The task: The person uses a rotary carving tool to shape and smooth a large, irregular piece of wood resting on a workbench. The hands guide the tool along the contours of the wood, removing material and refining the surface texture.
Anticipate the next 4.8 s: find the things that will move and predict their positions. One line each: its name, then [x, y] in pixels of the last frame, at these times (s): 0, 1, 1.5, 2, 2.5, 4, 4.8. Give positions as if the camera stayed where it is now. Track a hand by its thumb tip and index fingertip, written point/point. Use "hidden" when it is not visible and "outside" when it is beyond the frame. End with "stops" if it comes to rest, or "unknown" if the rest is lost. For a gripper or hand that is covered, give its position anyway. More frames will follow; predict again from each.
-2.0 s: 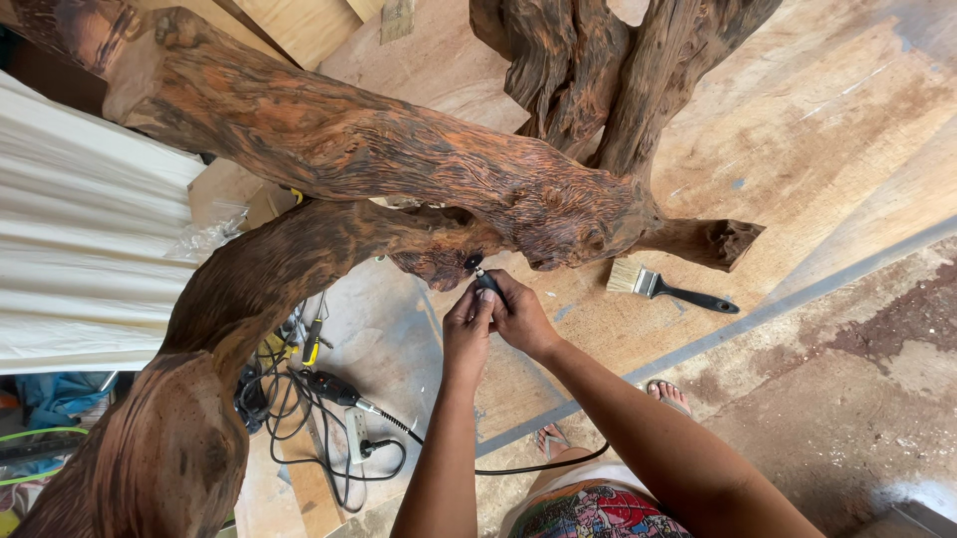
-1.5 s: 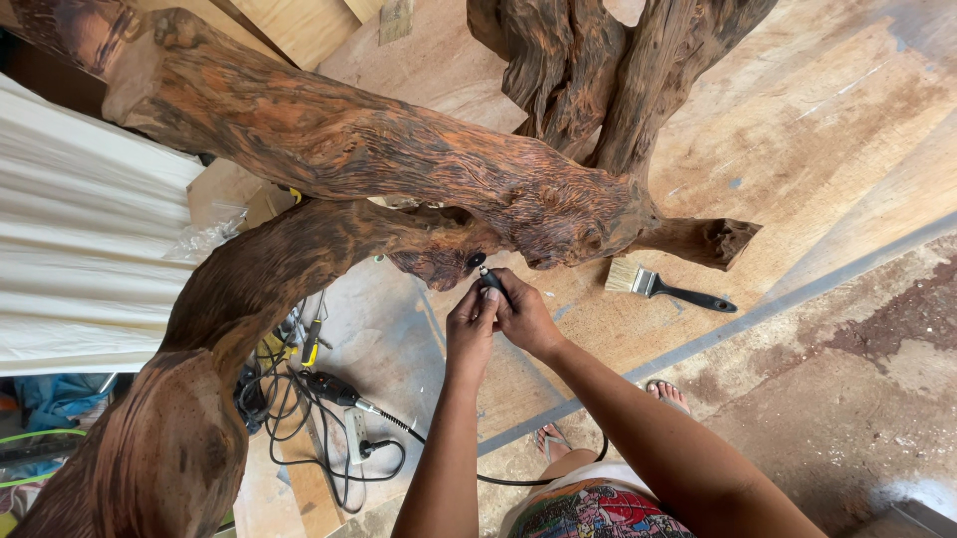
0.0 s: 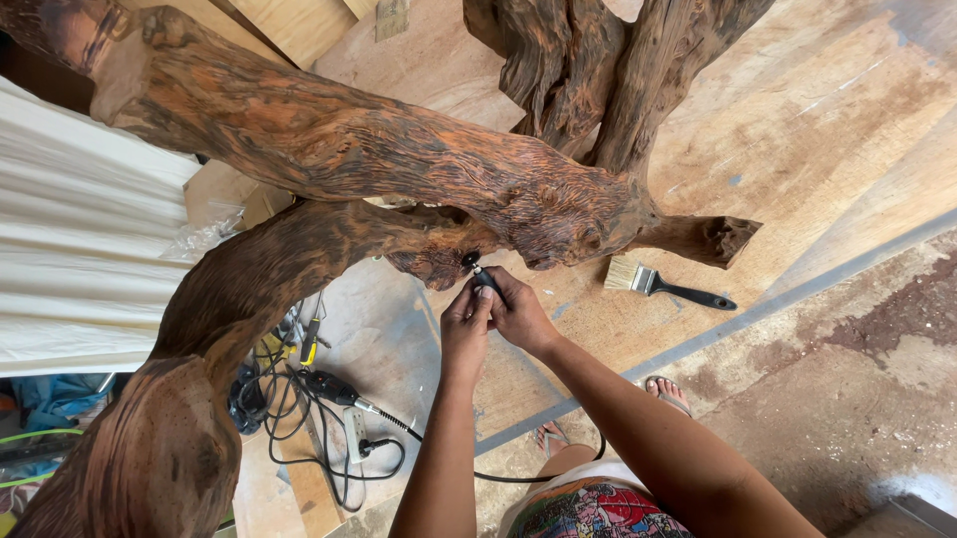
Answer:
left hand: [492, 293]/[484, 276] [493, 291]/[490, 278] [488, 288]/[492, 284] [486, 290]/[492, 300] stops

